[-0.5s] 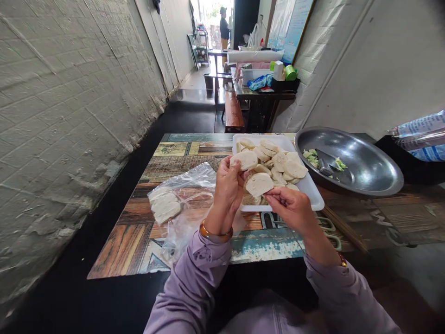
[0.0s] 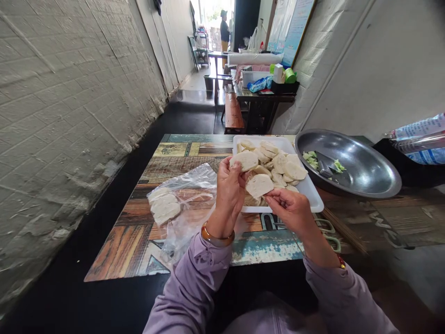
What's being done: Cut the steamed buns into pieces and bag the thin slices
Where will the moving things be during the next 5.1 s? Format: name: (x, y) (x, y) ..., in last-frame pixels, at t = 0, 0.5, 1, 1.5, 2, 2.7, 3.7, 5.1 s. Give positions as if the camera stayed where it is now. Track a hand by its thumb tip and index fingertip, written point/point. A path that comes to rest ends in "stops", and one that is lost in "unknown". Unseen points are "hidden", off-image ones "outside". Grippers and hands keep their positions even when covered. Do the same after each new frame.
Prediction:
steamed bun slice on a bamboo skewer: (259, 186) (262, 183) (262, 184) (265, 183) (268, 184) (265, 186) (270, 187) (268, 188)
oval steamed bun slice: (244, 161) (249, 161) (249, 162) (254, 165) (257, 166) (254, 168) (262, 171) (259, 172)
left hand: (241, 159)/(235, 160) (249, 161)/(240, 160) (248, 160)/(247, 156) (255, 165)/(253, 160) (259, 167)/(257, 162) (254, 165)/(257, 161) (262, 170)/(263, 166) (254, 167)/(257, 164)
right hand: (267, 199)/(264, 201) (268, 196)/(266, 199) (270, 197)/(266, 199) (272, 195)/(268, 199) (271, 194)/(270, 201) (271, 198)/(268, 200) (274, 195)/(275, 204) (274, 197)/(271, 202)

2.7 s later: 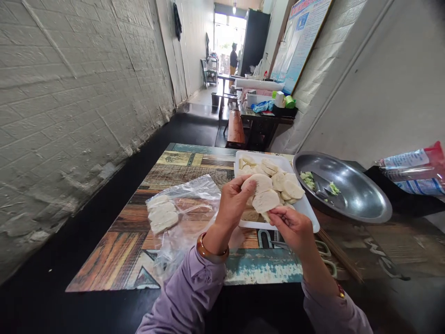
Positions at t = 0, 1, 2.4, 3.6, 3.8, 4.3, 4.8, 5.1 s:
steamed bun slice on a bamboo skewer: (266, 201) (271, 203) (269, 204) (302, 189) (300, 189) (297, 189) stops
oval steamed bun slice: (257, 184) (264, 187) (261, 187) (301, 170) (299, 170) (292, 171) stops
thick steamed bun end slice: hidden hidden hidden hidden hidden hidden (267, 193) (273, 186)
left hand: (258, 181)/(260, 177) (264, 186)/(266, 182) (258, 183)/(260, 180) (270, 199)/(270, 197) (269, 209)/(266, 208) (267, 213)/(266, 210) (264, 209)/(270, 205) (274, 192)/(271, 177)
right hand: (271, 214)/(268, 216) (274, 212)/(275, 221) (274, 214)/(271, 219) (300, 201)/(295, 206) (299, 201)/(295, 205) stops

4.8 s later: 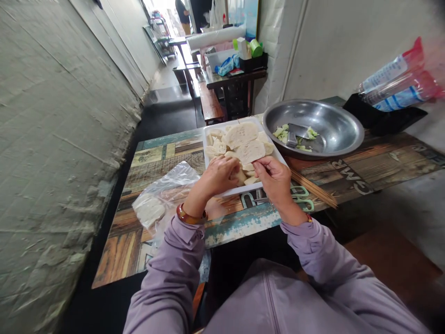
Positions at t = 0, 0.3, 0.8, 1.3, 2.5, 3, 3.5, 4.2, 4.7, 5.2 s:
steamed bun slice on a bamboo skewer: (251, 151) (252, 152) (243, 165) (235, 169) (231, 173) (230, 175) (229, 174) (229, 174) (230, 175) (224, 172)
oval steamed bun slice: (241, 135) (243, 135) (231, 152) (222, 159) (218, 163) (216, 166) (216, 166) (217, 165) (219, 165) (212, 163)
thick steamed bun end slice: (232, 163) (226, 156) (206, 147) (200, 152) (198, 154) (201, 152) (199, 152) (201, 153) (201, 152) (187, 155)
left hand: (233, 179)/(238, 173) (226, 162)/(223, 148) (202, 149)/(203, 142) (199, 159)/(198, 145) (193, 154)/(192, 154) (191, 153)/(194, 150) (192, 154)/(192, 150) (198, 155)/(199, 152) (191, 154)/(195, 146) (183, 156)/(192, 150)
right hand: (253, 164)/(252, 167) (254, 165)/(252, 167) (247, 176)/(248, 179) (241, 178)/(242, 183) (238, 180)/(239, 185) (236, 182)/(236, 186) (236, 181)/(236, 186) (235, 180)/(238, 188) (235, 181)/(238, 188) (233, 183)/(235, 186)

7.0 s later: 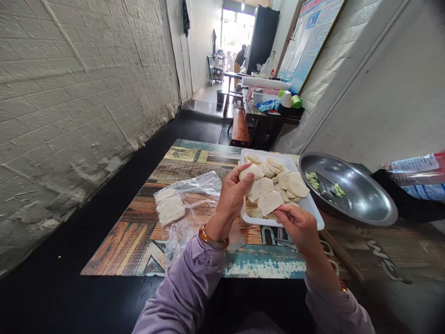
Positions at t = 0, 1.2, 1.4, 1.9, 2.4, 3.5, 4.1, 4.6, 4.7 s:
steamed bun slice on a bamboo skewer: (270, 201) (280, 197) (288, 206) (270, 259) (234, 261) (207, 248) hidden hidden hidden
oval steamed bun slice: (261, 189) (271, 181) (277, 185) (248, 226) (217, 240) (196, 232) hidden hidden hidden
thick steamed bun end slice: (252, 173) (262, 168) (270, 167) (235, 208) (206, 228) hidden hidden hidden hidden
clear plastic bag with bun slices: (188, 205) (188, 205) (188, 205) (197, 216) (202, 215) (194, 212) (190, 213) (193, 207) (192, 205)
left hand: (255, 173)/(251, 164) (231, 188)/(227, 179) (203, 215)/(199, 205) (190, 221)/(191, 226) (186, 214)/(187, 214) (172, 237)/(178, 235) (193, 243)/(198, 244) (179, 230)/(182, 229) (178, 226)/(180, 224)
right hand: (275, 211)/(273, 216) (283, 208)/(281, 209) (288, 220)/(284, 221) (271, 269)/(265, 274) (237, 263)/(238, 268) (212, 249)/(217, 253) unknown

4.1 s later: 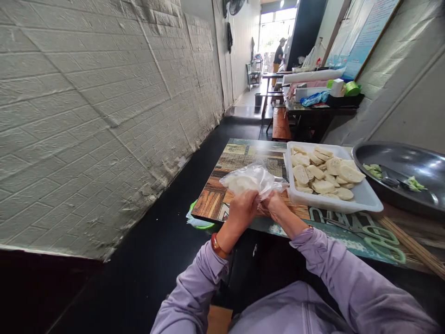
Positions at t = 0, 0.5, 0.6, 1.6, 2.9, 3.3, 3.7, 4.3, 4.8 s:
bundle of bamboo skewers: (408, 242) (408, 242) (408, 242) (408, 242) (408, 242) (408, 242) (408, 242) (410, 214) (425, 219)
left hand: (256, 197)/(258, 200) (247, 187)/(247, 188) (247, 184)/(246, 184) (370, 223)/(374, 218) (381, 233)/(385, 226) (389, 232)/(393, 227) (388, 235)/(392, 229) (383, 235)/(387, 229) (383, 236)/(386, 231)

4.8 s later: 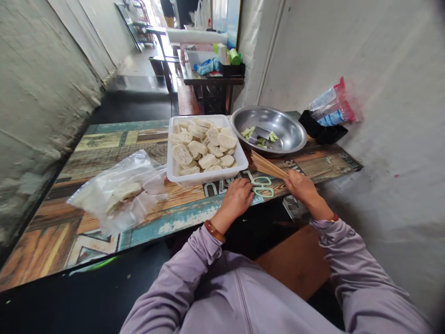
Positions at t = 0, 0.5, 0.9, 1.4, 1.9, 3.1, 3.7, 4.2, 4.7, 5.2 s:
bundle of bamboo skewers: (273, 168) (285, 171) (284, 190) (279, 193) (282, 188) (261, 169) (266, 175) stops
single bamboo skewer: hidden hidden hidden hidden hidden hidden hidden (272, 190) (275, 194) (285, 194)
left hand: (252, 193)/(254, 188) (253, 191)/(255, 183) (263, 208)/(262, 182) (252, 215)/(256, 208) (254, 211)/(253, 211) (237, 192)/(236, 183) (239, 191)/(238, 183) (276, 191)/(277, 178) (275, 194)/(273, 179) (274, 191)/(274, 176)
right hand: (285, 179)/(286, 177) (292, 182)/(299, 184) (291, 190)/(292, 189) (277, 190)/(277, 189) (255, 201)/(245, 193) (261, 164)/(260, 160) (294, 190)/(292, 190) (282, 197)/(281, 200) (284, 200)/(283, 203) (303, 205)/(301, 207)

